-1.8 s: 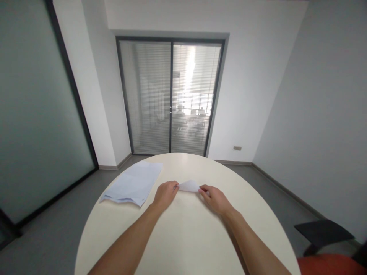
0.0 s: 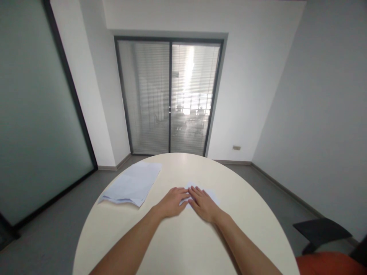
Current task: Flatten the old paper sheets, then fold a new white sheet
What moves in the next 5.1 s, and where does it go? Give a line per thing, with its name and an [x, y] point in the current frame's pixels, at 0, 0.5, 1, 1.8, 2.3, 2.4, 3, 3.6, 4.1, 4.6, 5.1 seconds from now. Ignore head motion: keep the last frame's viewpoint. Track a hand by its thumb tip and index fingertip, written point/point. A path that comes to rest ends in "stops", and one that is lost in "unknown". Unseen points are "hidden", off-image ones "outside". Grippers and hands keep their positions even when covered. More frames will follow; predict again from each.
folded white paper sheet: [192, 196] [189, 202] [188, 205] [189, 206] [187, 201] [187, 198] [190, 195] [187, 190] stops
left hand: [188, 202]/[193, 197] [184, 196]/[188, 190] [184, 200]/[187, 190] [187, 201]/[189, 192] [183, 194]/[185, 189] [183, 195]/[184, 190] [185, 198]/[188, 193] [185, 198]/[188, 192] [186, 198]/[188, 196] stops
right hand: [190, 199]/[188, 189] [192, 208]/[188, 193] [190, 203]/[189, 190] [193, 198]/[194, 188] [192, 197]/[191, 188] [189, 200]/[188, 190] [195, 196]/[193, 191] [191, 200]/[190, 195] [192, 200]/[189, 196] [194, 200]/[194, 202] [195, 196]/[192, 196]

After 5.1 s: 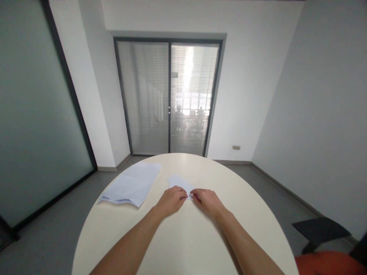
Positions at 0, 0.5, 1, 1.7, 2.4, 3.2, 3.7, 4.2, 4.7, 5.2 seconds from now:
folded white paper sheet: [185, 189] [185, 188] [184, 188] [188, 187] [192, 188] [192, 190] [192, 191] [192, 191] [192, 192] [194, 194]
left hand: [185, 198]/[188, 199] [186, 199]/[187, 200] [189, 205]/[193, 201] [186, 197]/[189, 196] [182, 195]/[187, 194] [184, 197]/[185, 195] [182, 194]/[183, 195] [181, 195]/[184, 193] [182, 199]/[185, 192] [183, 195]/[184, 197]
right hand: [195, 196]/[191, 195] [197, 197]/[193, 191] [196, 197]/[193, 190] [195, 201]/[190, 200] [190, 207]/[183, 202] [190, 210]/[183, 205] [189, 212]/[182, 206] [189, 211]/[184, 206] [191, 210]/[187, 202] [192, 204]/[189, 197]

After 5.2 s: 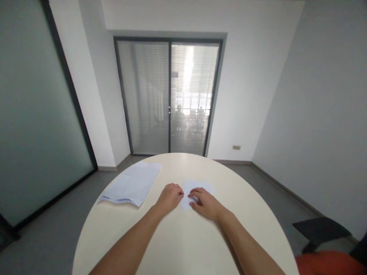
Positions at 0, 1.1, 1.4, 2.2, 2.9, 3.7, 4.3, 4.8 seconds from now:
folded white paper sheet: [193, 194] [193, 194] [193, 194] [191, 191] [193, 202] [189, 219] [187, 214] [192, 200]
left hand: [183, 195]/[184, 196] [185, 200]/[187, 199] [185, 200]/[186, 198] [182, 191]/[178, 193] [185, 195]/[181, 192] [187, 204]/[190, 194] [186, 200]/[187, 191] [190, 209]/[192, 201]
right hand: [192, 204]/[188, 197] [200, 192]/[199, 188] [204, 192]/[204, 187] [200, 193]/[199, 192] [199, 192]/[199, 195] [194, 200]/[188, 193] [190, 204]/[188, 194] [197, 195]/[199, 189]

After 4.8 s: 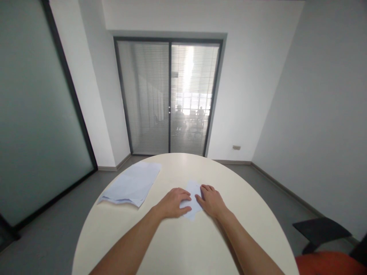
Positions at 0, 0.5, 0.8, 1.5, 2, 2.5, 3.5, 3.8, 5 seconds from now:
folded white paper sheet: [193, 200] [196, 194] stops
left hand: [190, 210]/[192, 201] [190, 208]/[193, 204] [191, 212]/[192, 206] [191, 206]/[193, 205] [190, 207]/[192, 203] [188, 201]/[190, 199] [185, 198]/[188, 195] [186, 199]/[188, 195] [182, 199]/[184, 190]
right hand: [197, 195]/[199, 189] [202, 192]/[205, 188] [200, 193]/[203, 187] [193, 201]/[201, 186] unknown

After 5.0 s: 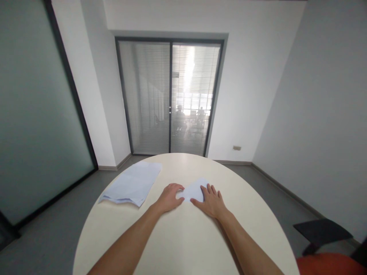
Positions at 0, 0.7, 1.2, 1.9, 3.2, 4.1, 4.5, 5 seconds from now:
left hand: [182, 198]/[184, 190] [184, 199]/[187, 193] [188, 201]/[188, 196] [190, 200]/[188, 195] [191, 200]/[187, 194] [184, 197]/[187, 193] [188, 199]/[187, 193] [190, 200]/[187, 194]

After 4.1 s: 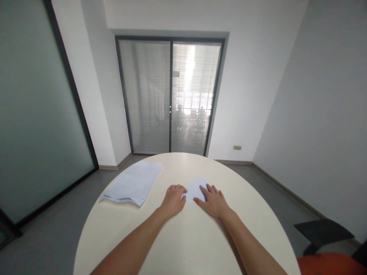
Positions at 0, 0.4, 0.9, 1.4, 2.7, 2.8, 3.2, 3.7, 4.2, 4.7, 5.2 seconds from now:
left hand: [184, 196]/[188, 193] [188, 198]/[187, 193] [191, 200]/[188, 193] [185, 199]/[187, 192] [182, 194]/[183, 190] [182, 195]/[183, 189] [182, 195]/[185, 189] [182, 195]/[185, 188] [182, 195]/[185, 188] [181, 195]/[184, 185] [181, 195]/[186, 189]

